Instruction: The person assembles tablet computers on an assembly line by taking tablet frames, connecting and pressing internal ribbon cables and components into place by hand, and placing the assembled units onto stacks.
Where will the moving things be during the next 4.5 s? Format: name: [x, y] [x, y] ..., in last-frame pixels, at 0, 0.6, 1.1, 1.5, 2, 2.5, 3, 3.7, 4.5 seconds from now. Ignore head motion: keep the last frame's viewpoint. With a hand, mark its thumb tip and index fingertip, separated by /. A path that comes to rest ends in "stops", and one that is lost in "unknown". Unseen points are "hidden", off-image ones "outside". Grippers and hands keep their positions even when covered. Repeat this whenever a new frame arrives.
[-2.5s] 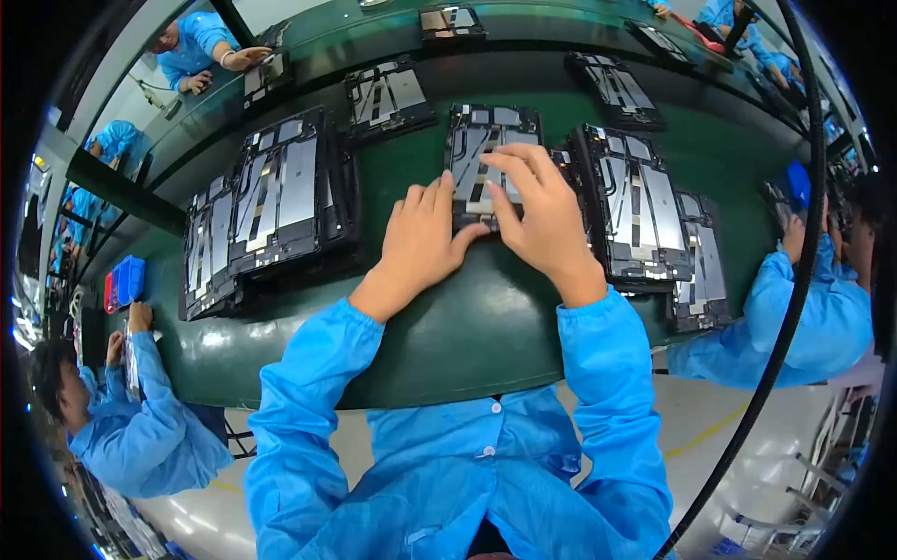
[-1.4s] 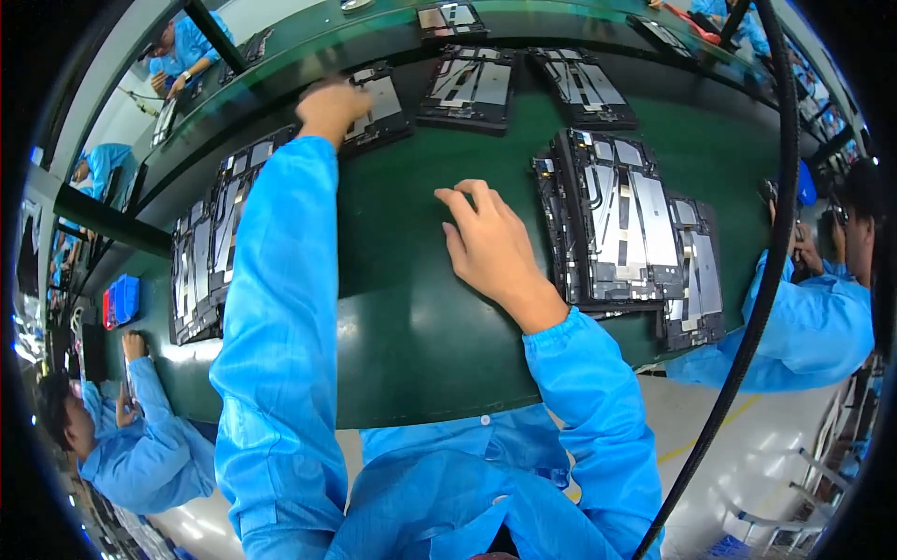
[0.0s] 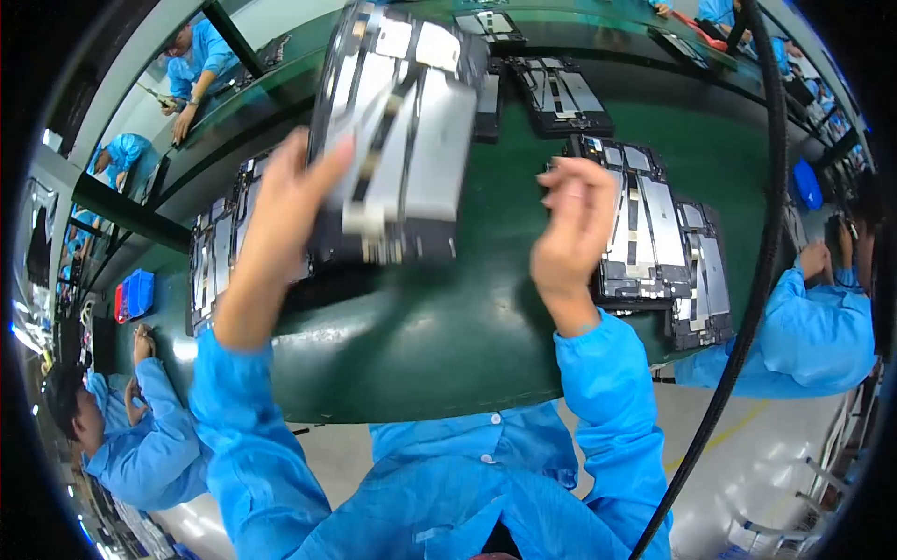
open black tablet frame with silver panels: [397, 137] [431, 327] [432, 328] [412, 317] [409, 311] [422, 316] [430, 316] [423, 316] [412, 315]
left hand: [352, 142]/[349, 136] [416, 368]/[397, 355] [389, 285]/[383, 266] [381, 298]/[388, 295] [384, 321]/[399, 306] [381, 318]/[399, 305] [384, 311]/[398, 301] [397, 310]/[409, 294] [396, 306]/[401, 295]
right hand: [568, 179]/[559, 164] [468, 265]/[441, 258] [452, 250]/[453, 244] [468, 241]/[467, 238] [463, 244]/[463, 241] [467, 247]/[463, 244] [482, 256]/[475, 255] [484, 278]/[479, 278] [493, 279]/[486, 279]

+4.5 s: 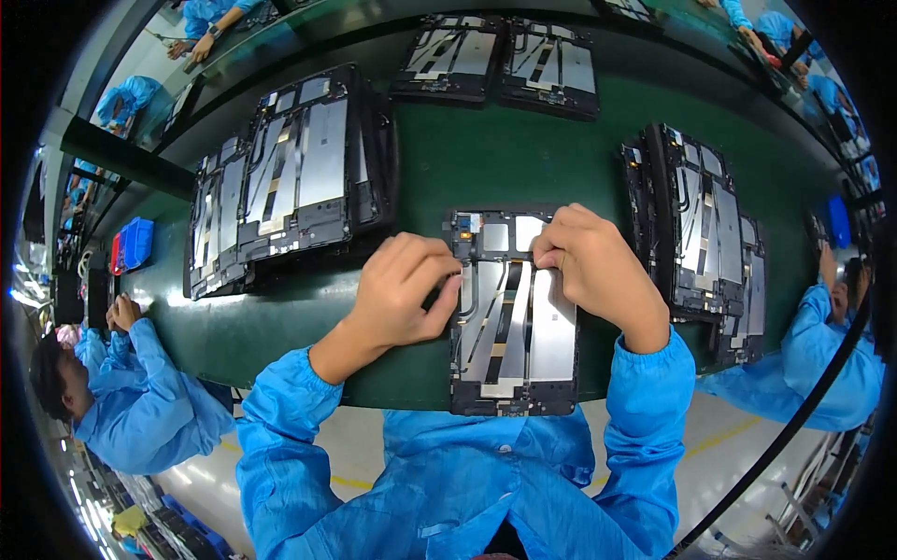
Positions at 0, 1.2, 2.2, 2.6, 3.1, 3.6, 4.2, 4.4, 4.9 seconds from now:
open black tablet frame with silver panels: [450, 59] [467, 68] [493, 48] [426, 21] [407, 52] [428, 48] [369, 58] stops
left hand: [444, 277]/[454, 265] [472, 73]/[426, 67] [477, 44]/[450, 55] [435, 20]/[435, 29] [410, 54]/[415, 76] [456, 23]/[438, 36] [436, 273]/[443, 262] [444, 273]/[448, 260] [453, 284]/[455, 273]
right hand: [554, 260]/[549, 260] [547, 256]/[545, 258] [542, 259]/[539, 259] [543, 258]/[539, 259] [540, 257]/[536, 260] [537, 260]/[535, 264] [548, 254]/[544, 253] [551, 248]/[547, 246] [540, 217]/[537, 215]

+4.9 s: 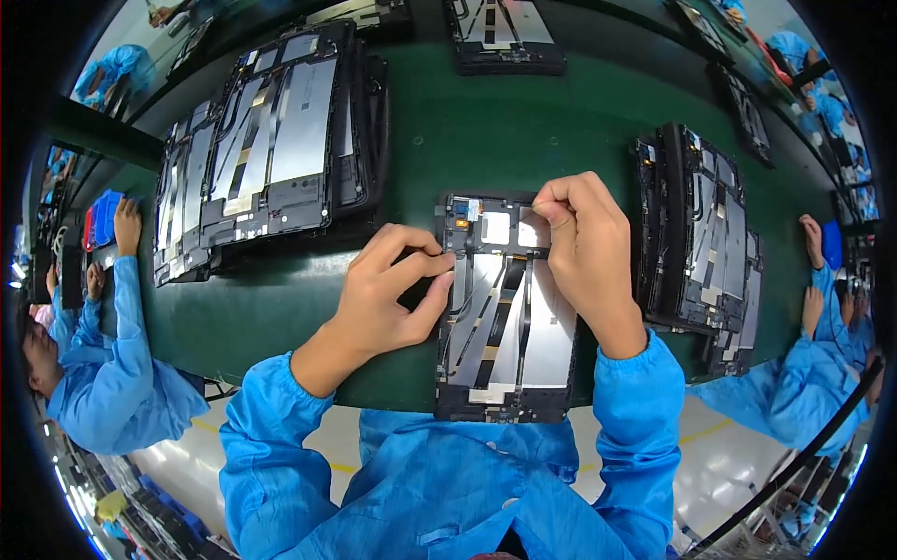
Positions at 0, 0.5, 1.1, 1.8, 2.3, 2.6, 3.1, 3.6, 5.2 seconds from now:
left hand: [443, 275]/[447, 263] [444, 275]/[447, 263] [445, 279]/[448, 263] [440, 278]/[459, 258] [439, 276]/[448, 254] [441, 276]/[448, 259] [438, 275]/[450, 257] [435, 274]/[455, 257] [512, 295]/[515, 259]
right hand: [546, 209]/[544, 206] [549, 195]/[545, 194] [565, 240]/[560, 231] [544, 214]/[547, 209] [565, 243]/[559, 240] [562, 252]/[559, 249] [560, 253]/[555, 249] [561, 249]/[557, 247] [582, 262]/[582, 248]

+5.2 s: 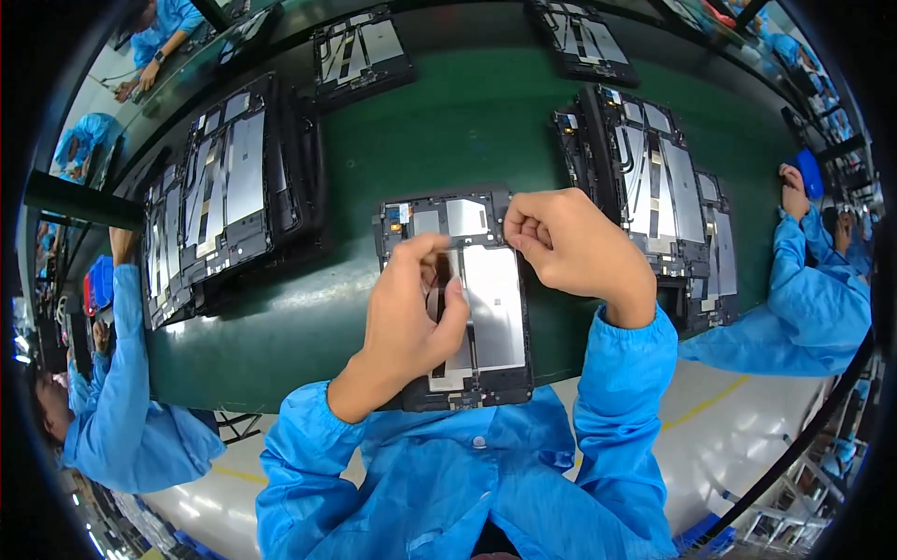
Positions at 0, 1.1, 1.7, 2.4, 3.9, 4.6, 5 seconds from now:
left hand: [457, 286]/[450, 252] [485, 283]/[488, 252] [481, 288]/[494, 256] [479, 280]/[492, 252] [465, 260]/[486, 247] [466, 271]/[483, 250] [350, 269]/[365, 252]
right hand: [520, 242]/[516, 229] [518, 241]/[508, 216] [476, 216]/[484, 201] [477, 207]/[483, 188] [466, 209]/[475, 191] [476, 193]/[472, 166] [487, 187]/[479, 167]

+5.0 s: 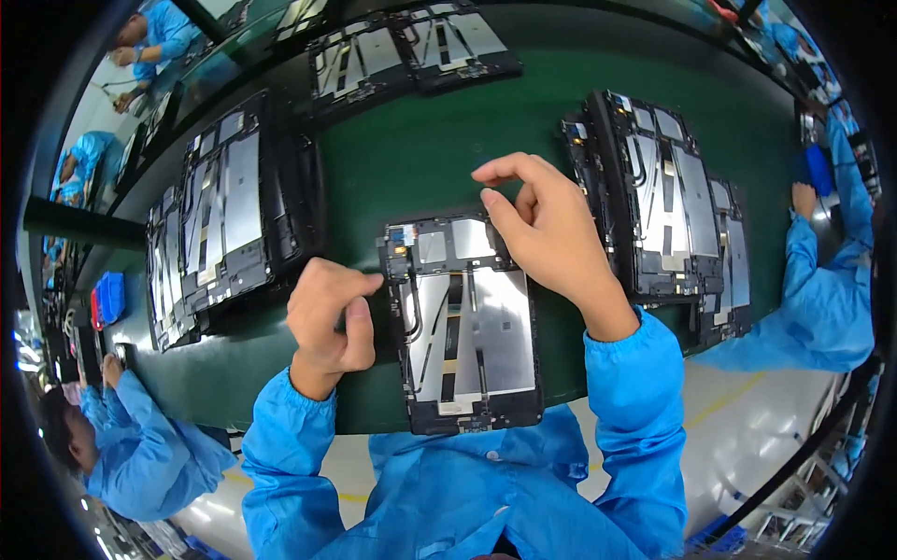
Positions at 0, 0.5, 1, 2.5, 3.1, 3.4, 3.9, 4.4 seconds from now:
left hand: [354, 294]/[368, 276] [388, 346]/[393, 341] [389, 387]/[407, 375] [397, 369]/[405, 358] [395, 354]/[403, 347] [388, 356]/[401, 343] [394, 352]/[401, 343] [391, 350]/[402, 346]
right hand: [493, 204]/[484, 183] [439, 337]/[425, 328] [446, 333]/[436, 327] [433, 322]/[421, 321] [435, 318]/[419, 319] [436, 326]/[421, 319] stops

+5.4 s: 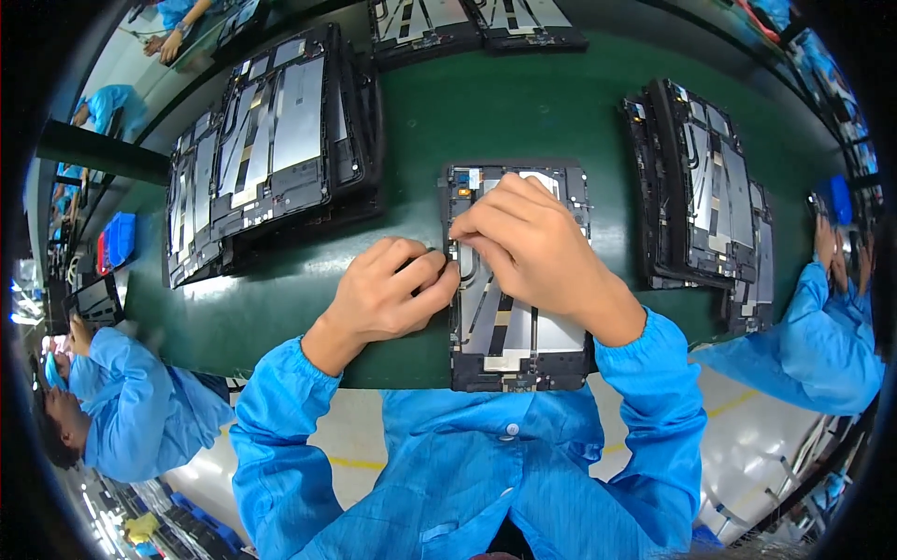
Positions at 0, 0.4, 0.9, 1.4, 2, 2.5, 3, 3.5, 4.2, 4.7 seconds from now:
open black tablet frame with silver panels: [519, 276] [519, 276] [522, 276] [522, 278] [523, 277] [536, 276] [473, 223] [306, 8] [265, 42] [238, 70]
left hand: [435, 286]/[454, 273] [434, 266]/[452, 250] [432, 248]/[452, 227] [438, 249]/[455, 227] [435, 254]/[460, 226] [504, 315]/[465, 252] [389, 247]/[335, 184] [247, 15]/[250, 17] [353, 19]/[318, 34] [386, 23]/[355, 38]
right hand: [477, 238]/[468, 234] [477, 223]/[464, 210] [481, 214]/[463, 193] [472, 205]/[459, 179] [468, 199]/[458, 180] [551, 140]/[568, 148] [635, 98]/[580, 108] [570, 119]/[552, 120] [557, 131]/[543, 134] [528, 136]/[519, 132]

